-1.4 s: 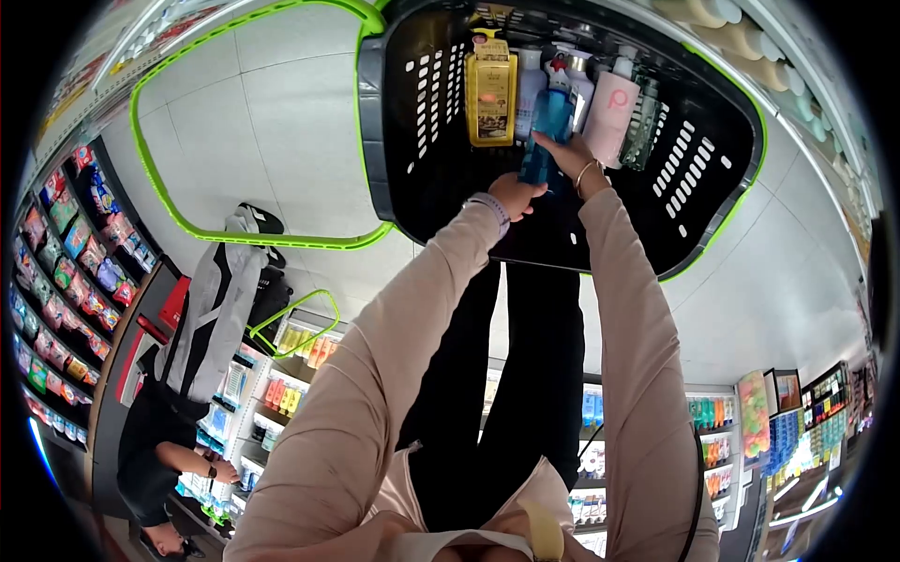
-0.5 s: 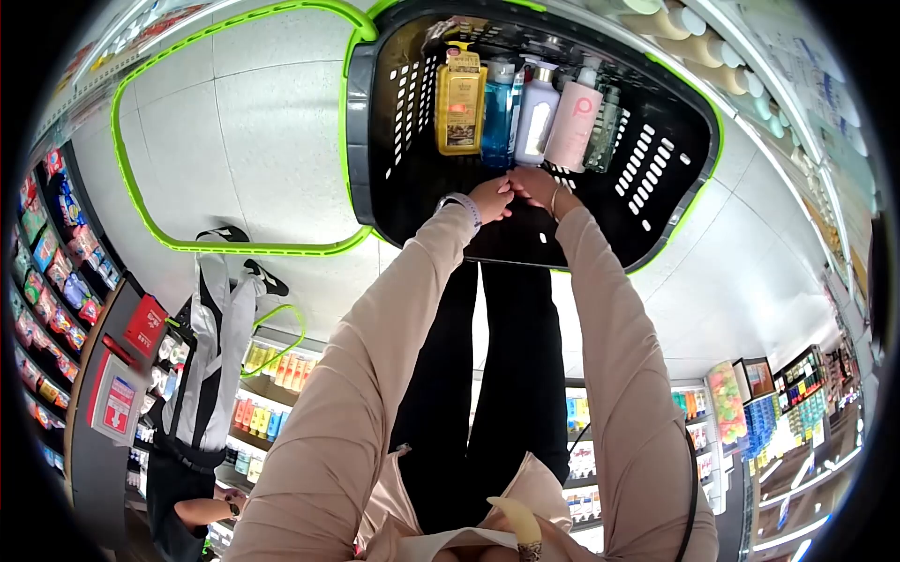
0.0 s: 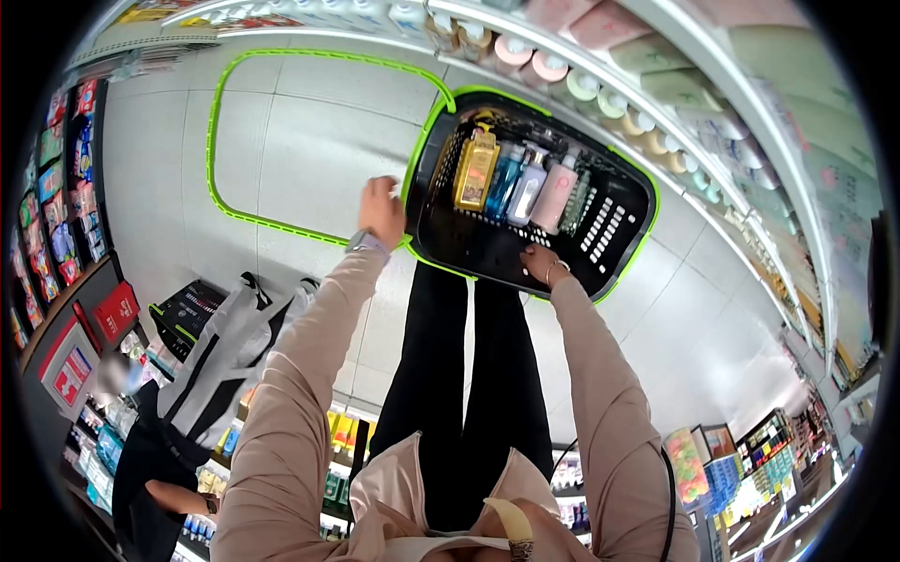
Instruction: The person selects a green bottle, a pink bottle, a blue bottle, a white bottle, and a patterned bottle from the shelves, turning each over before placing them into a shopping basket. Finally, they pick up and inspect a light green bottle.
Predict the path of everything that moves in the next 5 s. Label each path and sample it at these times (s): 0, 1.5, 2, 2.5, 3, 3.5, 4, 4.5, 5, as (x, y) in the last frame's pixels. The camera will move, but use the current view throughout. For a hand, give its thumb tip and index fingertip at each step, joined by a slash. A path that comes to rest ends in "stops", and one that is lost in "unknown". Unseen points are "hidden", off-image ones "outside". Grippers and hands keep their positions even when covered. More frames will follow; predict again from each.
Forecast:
black shopping basket with green handle: (532, 194) outside (304, 507) (270, 400) (161, 312) (126, 259) (73, 259) hidden hidden
left hand: (397, 196)/(395, 185) (393, 456)/(401, 438) (219, 395)/(229, 374) (141, 310)/(152, 293) (124, 221)/(135, 208) (79, 167)/(90, 159) (85, 212)/(100, 201) (85, 241)/(102, 223) (58, 178)/(64, 173)
right hand: (519, 256)/(526, 252) (361, 488)/(344, 479) (192, 354)/(222, 343) (171, 136)/(181, 150) (198, 123)/(202, 126) (197, 164)/(206, 161) (158, 160)/(168, 161) (105, 167)/(111, 172) (66, 135)/(73, 130)

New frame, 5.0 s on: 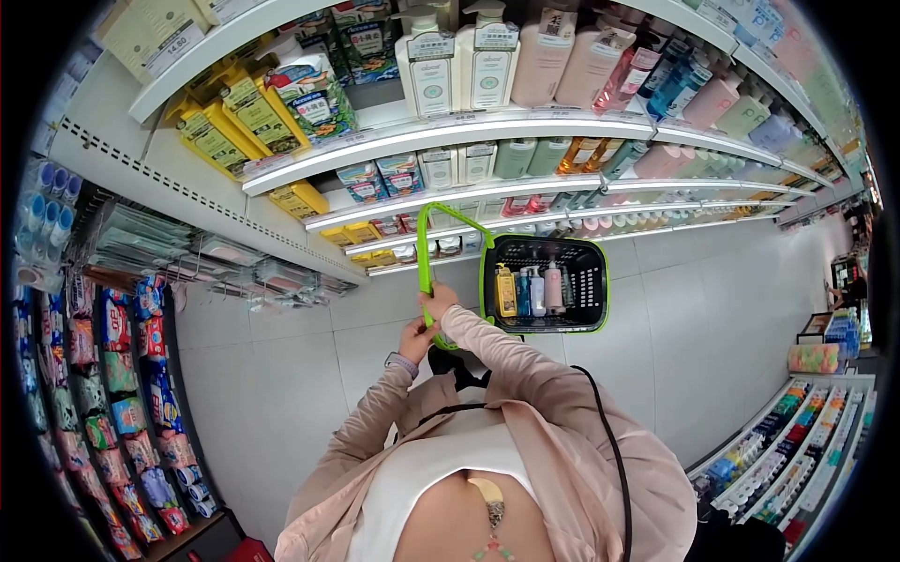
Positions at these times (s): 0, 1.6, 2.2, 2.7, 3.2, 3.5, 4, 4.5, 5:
black shopping basket with green handle: (544, 285) (486, 299) (536, 306) stops
white abos pump bottle: (489, 66) (489, 66) (488, 65) (489, 74) (515, 59) (563, 97) (508, 226) (498, 270) (488, 276)
left hand: (437, 324)/(437, 323) (356, 365)/(342, 364) (413, 336)/(415, 330) (414, 273)/(414, 264) (526, 94)/(497, 45) (582, 151)/(554, 95) (523, 262)/(507, 223) (434, 215)/(452, 184) (466, 189)/(492, 185)
right hand: (420, 294)/(425, 293) (500, 161)/(498, 154) (486, 29)/(509, 3) (487, 47)/(498, 23) (532, 27)/outside (611, 28)/outside (548, 284)/(518, 239) (508, 339)/(511, 282) (507, 347)/(509, 287)

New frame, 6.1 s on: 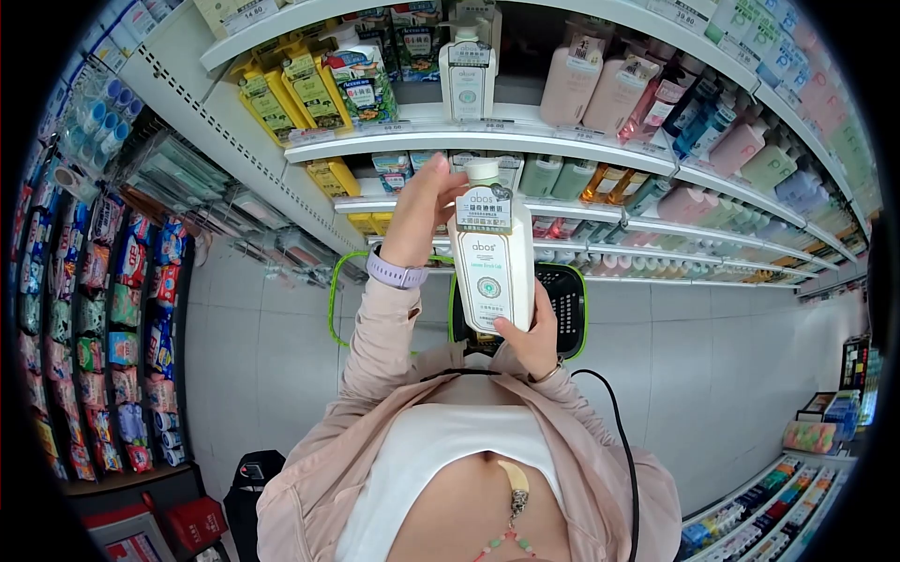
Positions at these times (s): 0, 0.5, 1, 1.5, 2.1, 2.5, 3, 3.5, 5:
white abos pump bottle: (492, 257) (474, 277) (478, 281) (474, 280) (485, 289) (501, 291) (520, 287) (553, 282) (519, 272)
left hand: (439, 162)/(465, 166) (461, 176)/(467, 191) (455, 173)/(481, 182) (464, 180)/(472, 200) (457, 175)/(484, 190) (477, 182)/(504, 193) (501, 187)/(521, 196) (531, 216)/(538, 199) (513, 255)/(518, 242)
right hand: (495, 321)/(522, 276) (489, 333)/(504, 289) (495, 335)/(497, 294) (493, 331)/(499, 293) (522, 324)/(498, 305) (532, 332)/(513, 310) (539, 330)/(535, 299) (578, 323)/(554, 301) (529, 322)/(558, 285)

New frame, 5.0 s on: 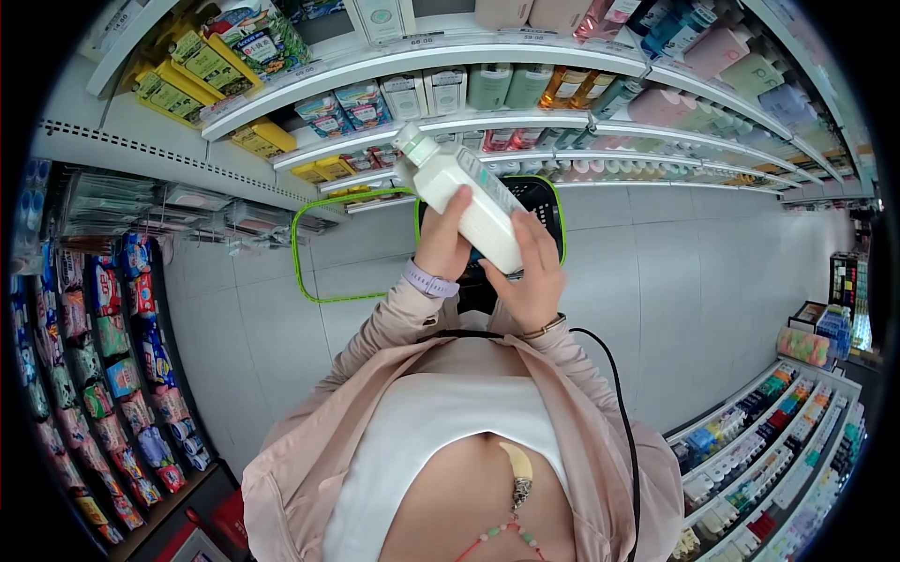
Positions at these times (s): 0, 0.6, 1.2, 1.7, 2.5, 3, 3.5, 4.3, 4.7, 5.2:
white abos pump bottle: (470, 207) (435, 216) (448, 212) (466, 211) (488, 213) (486, 236) (488, 225) (496, 230) (490, 235) (490, 235)
left hand: (459, 189)/(465, 170) (371, 181)/(446, 162) (386, 173)/(448, 165) (413, 163)/(470, 163) (453, 185)/(477, 192) (476, 234)/(481, 240) (490, 231)/(487, 230) (492, 247)/(488, 247) (498, 230)/(499, 230) (389, 222)/(401, 212)
right hand: (492, 263)/(519, 218) (451, 294)/(482, 221) unknown

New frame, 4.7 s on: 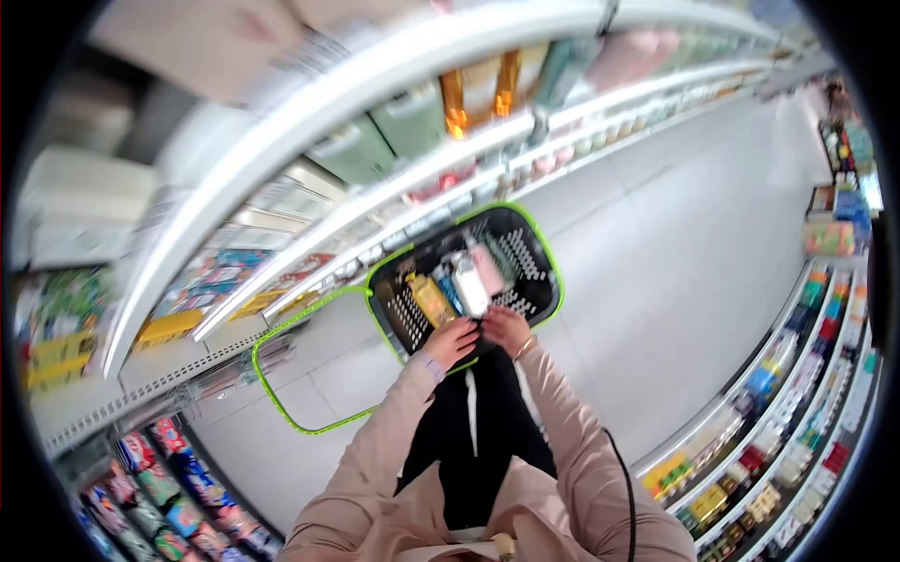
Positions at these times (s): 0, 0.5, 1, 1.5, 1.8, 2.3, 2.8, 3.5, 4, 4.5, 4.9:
blue and pink patterned pump bottle: (233, 264) (233, 264) (233, 264) (233, 264) (225, 259) (221, 265) (223, 297) (248, 445) (310, 455) (324, 437) (318, 438)
left hand: (463, 324)/(467, 318) (301, 453)/(311, 424) (272, 456)/(275, 423) (222, 333)/(205, 317) (189, 284)/(170, 273) (177, 285)/(166, 269) (202, 338)/(176, 330) (120, 517)/(109, 493) (152, 483)/(174, 464) (234, 517)/(285, 494) (240, 519)/(280, 492)
right hand: (491, 314)/(488, 307) (413, 417)/(391, 401) (301, 444)/(283, 428) (342, 481)/(324, 462) (375, 488)/(354, 469) (412, 485)/(394, 469) (379, 483)/(366, 465) (299, 537)/(259, 464) outside/(317, 533) outside/(330, 523) outside/(338, 518)

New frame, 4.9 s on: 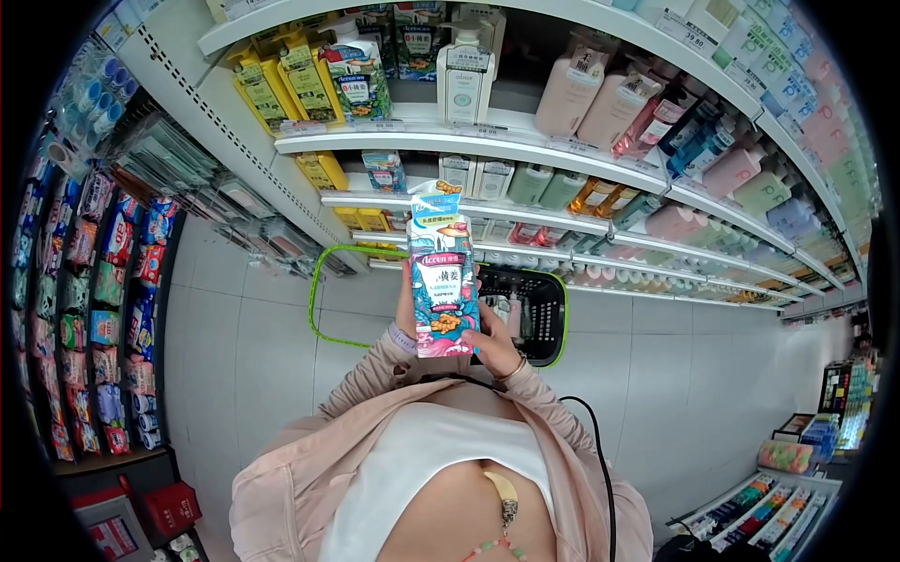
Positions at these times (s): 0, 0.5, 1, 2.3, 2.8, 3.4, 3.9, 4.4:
blue and pink patterned pump bottle: (443, 278) (448, 270) (469, 233) (523, 246) (517, 248) (483, 278) (492, 307) (481, 311)
left hand: (404, 258)/(463, 255) (409, 250)/(465, 246) (429, 226)/(471, 216) (503, 254)/(480, 198) (499, 255)/(474, 202) (492, 285)/(485, 269) (502, 323)/(496, 322) (481, 328)/(476, 326)
right hand: (461, 332)/(459, 300) (468, 337)/(470, 289) (471, 331)/(517, 264) (564, 299)/(497, 284) (560, 298)/(493, 284) (489, 328)/(500, 298) (485, 338)/(507, 329) (474, 332)/(491, 328)

